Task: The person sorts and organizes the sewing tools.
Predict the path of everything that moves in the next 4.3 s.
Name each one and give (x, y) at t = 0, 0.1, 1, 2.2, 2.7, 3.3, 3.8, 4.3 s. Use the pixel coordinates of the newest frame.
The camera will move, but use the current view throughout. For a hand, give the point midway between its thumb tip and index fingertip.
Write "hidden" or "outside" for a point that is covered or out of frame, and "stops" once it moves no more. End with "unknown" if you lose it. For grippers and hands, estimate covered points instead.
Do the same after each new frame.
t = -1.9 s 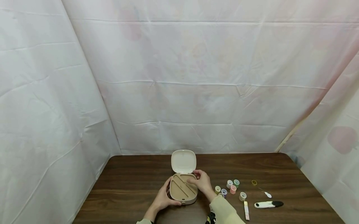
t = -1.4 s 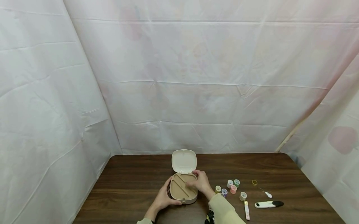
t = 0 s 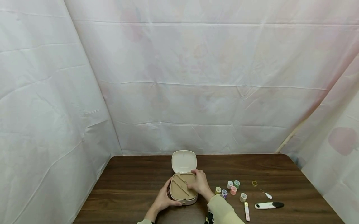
beige divider tray: (185, 187) (185, 187) (191, 190) (203, 216) (207, 222) stops
right hand: (189, 181) (189, 181) (196, 185) (210, 212) (213, 221) (215, 223) (214, 222) (219, 217)

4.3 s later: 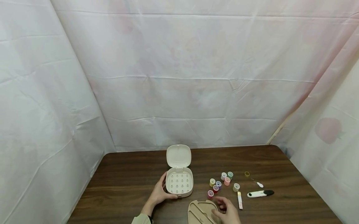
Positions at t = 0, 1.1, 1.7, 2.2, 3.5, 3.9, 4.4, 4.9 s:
beige thread spool: (236, 187) (236, 187) (236, 187) (236, 187) (235, 185) (229, 183) (221, 181) (212, 180)
right hand: (214, 207) (235, 191) (238, 188) (238, 189) (236, 186) (230, 185) (222, 183) (212, 181)

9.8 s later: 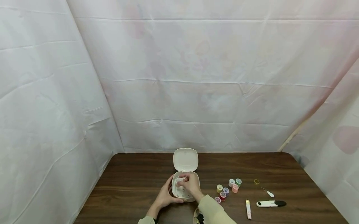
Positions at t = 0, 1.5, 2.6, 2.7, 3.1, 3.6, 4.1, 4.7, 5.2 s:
dark pink thread spool: (218, 200) hidden (217, 201) (217, 201) (217, 201) (217, 201) (217, 201) (215, 199) (210, 194)
right hand: (178, 182) (199, 195) (217, 203) (218, 203) (217, 203) (216, 203) (215, 203) (214, 201) (209, 197)

